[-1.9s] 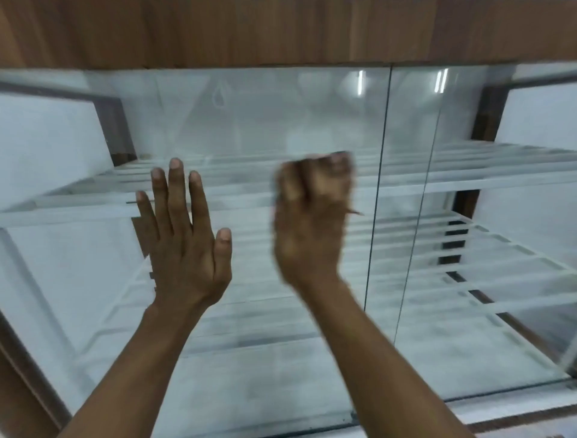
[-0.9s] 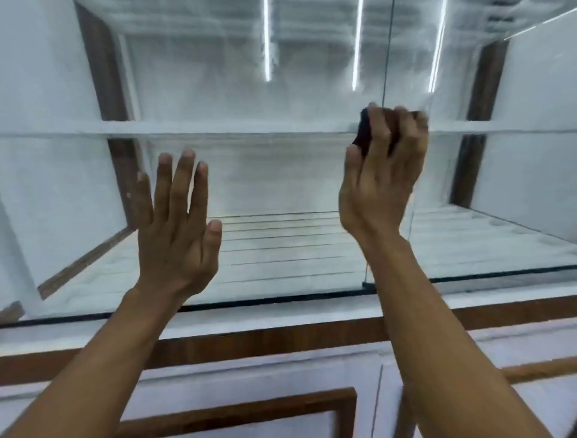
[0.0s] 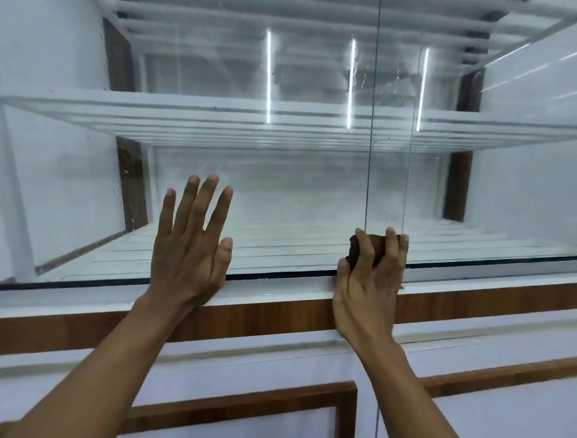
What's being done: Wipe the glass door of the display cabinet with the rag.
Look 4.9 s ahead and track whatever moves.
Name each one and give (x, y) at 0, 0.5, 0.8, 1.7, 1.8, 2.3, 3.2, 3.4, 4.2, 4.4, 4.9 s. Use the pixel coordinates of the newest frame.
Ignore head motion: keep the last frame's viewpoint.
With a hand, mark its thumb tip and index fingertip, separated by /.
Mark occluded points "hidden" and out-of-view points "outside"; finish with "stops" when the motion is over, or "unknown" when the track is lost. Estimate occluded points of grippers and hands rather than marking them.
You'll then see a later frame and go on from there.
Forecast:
dark brown rag: (374, 252) outside outside outside outside outside (60, 59) outside (10, 251) (121, 275) (78, 278)
left hand: (224, 232)/(223, 183) (198, 23)/outside outside outside outside outside outside outside outside outside outside
right hand: (340, 260)/(356, 230) outside outside outside outside outside (45, 89)/(41, 43) outside outside (100, 295)/(106, 267) (66, 302)/(76, 276)

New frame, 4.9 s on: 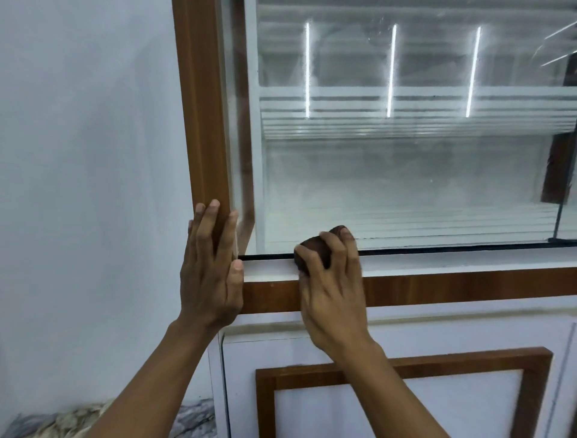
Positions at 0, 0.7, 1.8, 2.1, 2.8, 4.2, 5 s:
dark brown rag: (321, 250) (267, 195) outside outside outside outside outside
left hand: (235, 252)/(230, 210) (234, 169)/(225, 117) outside outside outside outside (220, 5)/outside
right hand: (317, 270)/(315, 249) (238, 229)/(234, 182) outside outside outside outside outside

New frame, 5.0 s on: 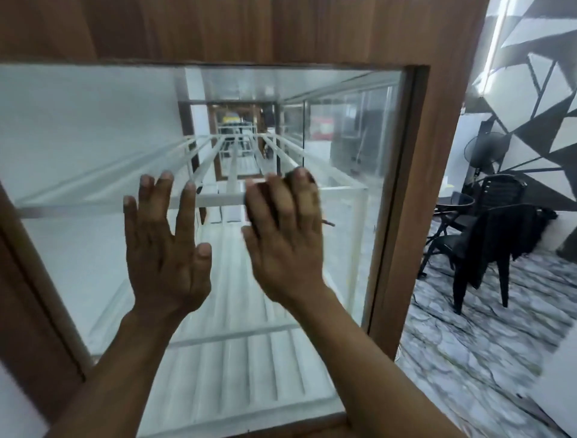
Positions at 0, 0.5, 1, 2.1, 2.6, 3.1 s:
dark brown rag: (283, 194) (286, 292) (352, 301) (326, 423) (329, 334) (351, 97)
left hand: (199, 234)/(181, 184) (208, 291)/(194, 243) (226, 354)/(211, 314) (221, 423)/(213, 401) (231, 364)/(220, 336) (178, 156)/(158, 94)
right hand: (248, 235)/(250, 198) (268, 308)/(266, 280) (314, 307)/(329, 281) (310, 429)/(314, 406) (312, 334)/(323, 309) (321, 108)/(337, 73)

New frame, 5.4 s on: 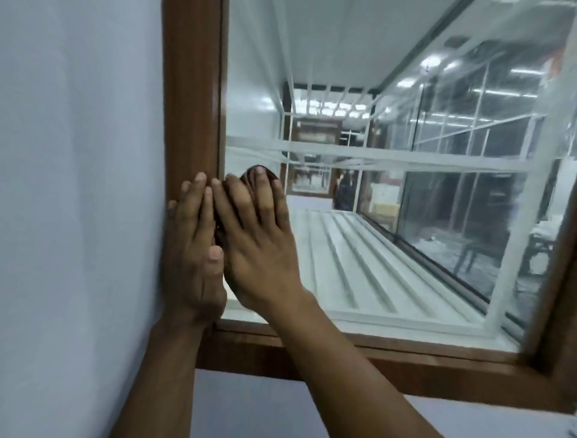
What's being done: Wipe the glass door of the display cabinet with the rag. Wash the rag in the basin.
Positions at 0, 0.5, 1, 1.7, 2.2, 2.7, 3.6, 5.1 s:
dark brown rag: hidden hidden (304, 327) (335, 139) outside outside outside (488, 209)

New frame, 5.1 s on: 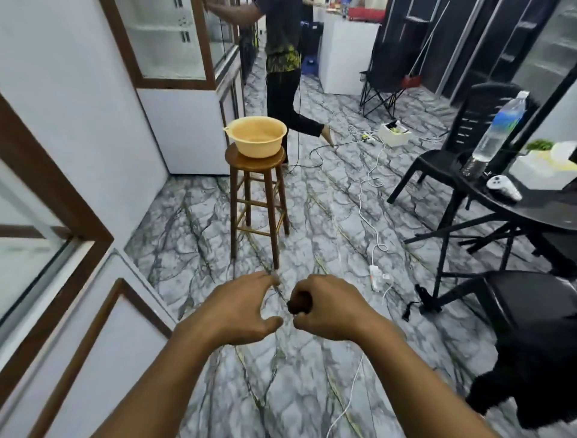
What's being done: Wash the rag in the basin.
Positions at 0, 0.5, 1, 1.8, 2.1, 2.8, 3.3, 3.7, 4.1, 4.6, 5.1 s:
dark brown rag: (300, 303) (306, 242) (296, 222) (274, 140) (253, 121) (250, 109) (261, 108) (259, 112) (254, 111) (253, 118) (252, 105)
left hand: (287, 317)/(284, 272) (286, 255)/(281, 217) (283, 229)/(278, 197) (267, 145)/(262, 127) (244, 127)/(244, 115) (246, 115)/(246, 106) (260, 110)/(257, 106) (253, 113)/(255, 109) (243, 108)/(247, 108) (245, 114)/(249, 111) (251, 103)/(253, 104)
right hand: (295, 315)/(291, 304) (301, 251)/(302, 246) (291, 232)/(291, 227) (271, 146)/(271, 145) (250, 124)/(250, 122) (245, 111)/(247, 107) (253, 108)/(259, 105) (255, 109)/(259, 107) (255, 110)/(260, 109) (262, 117)/(255, 115) (257, 98)/(249, 97)

